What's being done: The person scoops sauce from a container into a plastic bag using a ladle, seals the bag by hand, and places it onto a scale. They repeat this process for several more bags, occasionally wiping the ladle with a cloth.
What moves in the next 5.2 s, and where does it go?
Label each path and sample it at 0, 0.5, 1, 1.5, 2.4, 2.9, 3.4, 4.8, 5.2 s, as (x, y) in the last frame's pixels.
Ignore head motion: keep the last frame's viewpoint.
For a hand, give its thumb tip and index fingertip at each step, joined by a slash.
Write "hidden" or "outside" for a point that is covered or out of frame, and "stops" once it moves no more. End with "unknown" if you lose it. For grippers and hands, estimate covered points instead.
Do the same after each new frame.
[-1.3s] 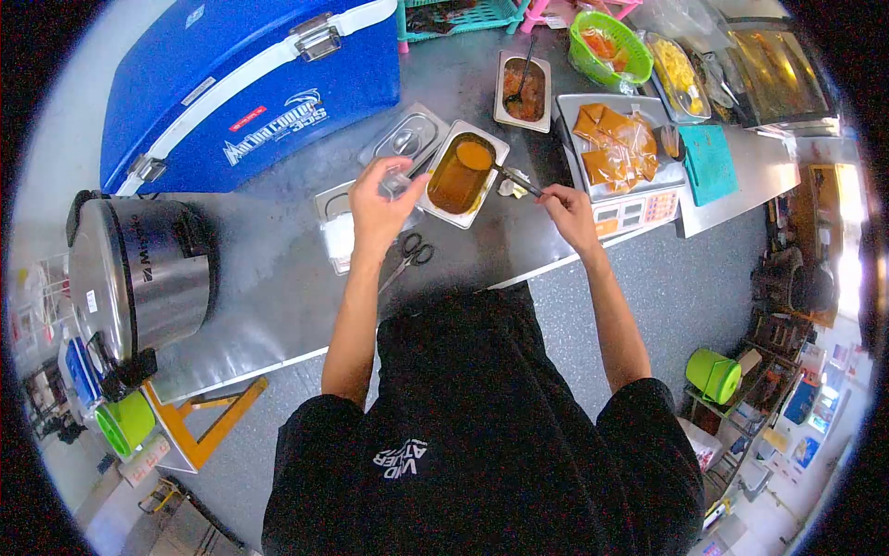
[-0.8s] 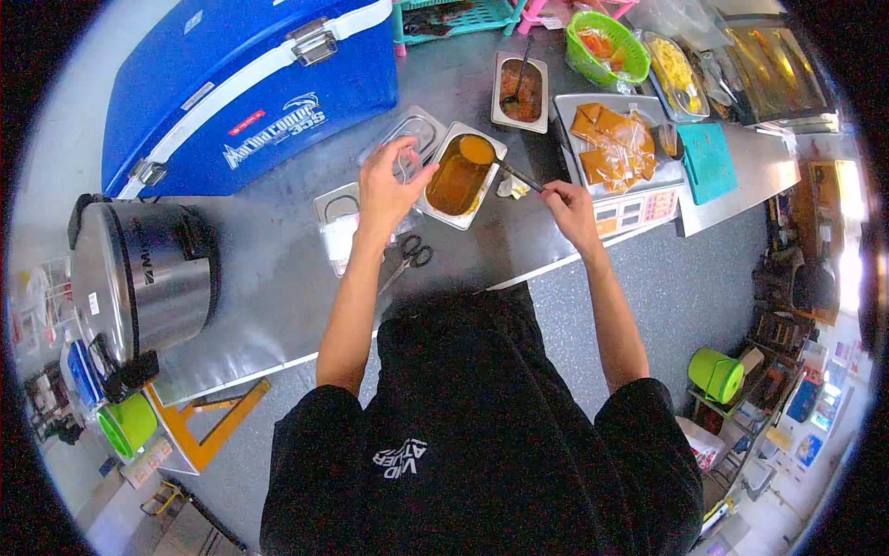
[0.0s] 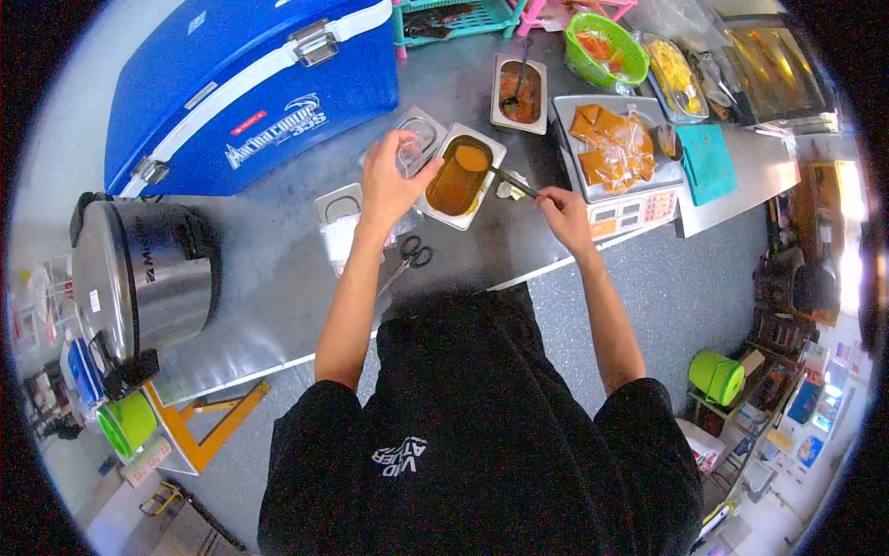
black-handled sauce ladle: (495, 171) (491, 174) (489, 179) (489, 178) (490, 177) (493, 171) (519, 130) (520, 125) (521, 123)
small clear zip bag: (410, 161) (417, 178) (408, 189) (404, 215) (385, 197) (398, 178) (431, 151) (464, 134) (464, 133)
left hand: (436, 160)/(416, 146) (450, 179)/(437, 162) (432, 181)/(412, 164) (406, 175)/(413, 185) (410, 175)/(359, 132) (425, 170)/(394, 137) (445, 147)/(436, 109) (489, 128)/(437, 76) (493, 126)/(440, 72)
right hand: (542, 201)/(537, 201) (535, 201)/(532, 201) (532, 205)/(530, 204) (532, 204)/(529, 205) (533, 204)/(528, 205) (536, 201)/(533, 203) (571, 171)/(566, 173) (575, 169)/(576, 163) (578, 167)/(580, 157)

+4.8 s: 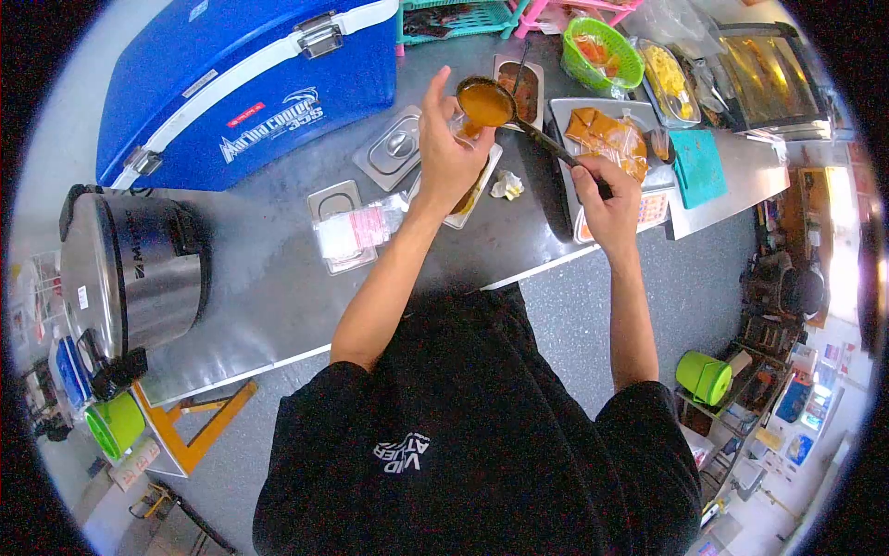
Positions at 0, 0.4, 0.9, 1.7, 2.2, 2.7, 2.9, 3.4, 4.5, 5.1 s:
black-handled sauce ladle: (522, 125) (525, 123) (528, 119) (512, 122) (515, 119) (510, 124) (507, 124) (482, 177) (439, 182) (474, 168)
small clear zip bag: (467, 132) (467, 131) (467, 126) (461, 127) (458, 134) (449, 143) (447, 147) (401, 200) (384, 206) (449, 153)
left hand: (491, 128)/(442, 74) (495, 126)/(446, 69) (497, 123)/(444, 63) (491, 127)/(429, 60) (485, 130)/(429, 74) (472, 138)/(425, 85) (465, 144)/(420, 90) (414, 182)/(379, 101) (396, 200)/(384, 127) (439, 138)/(452, 133)
right hand: (575, 170)/(576, 164) (579, 168)/(580, 159) (589, 162)/(589, 152) (577, 161)/(578, 146) (573, 160)/(571, 146) (563, 167)/(562, 157) (560, 166)/(558, 157) (513, 181)/(516, 173) (433, 170)/(429, 157) (478, 134)/(479, 131)

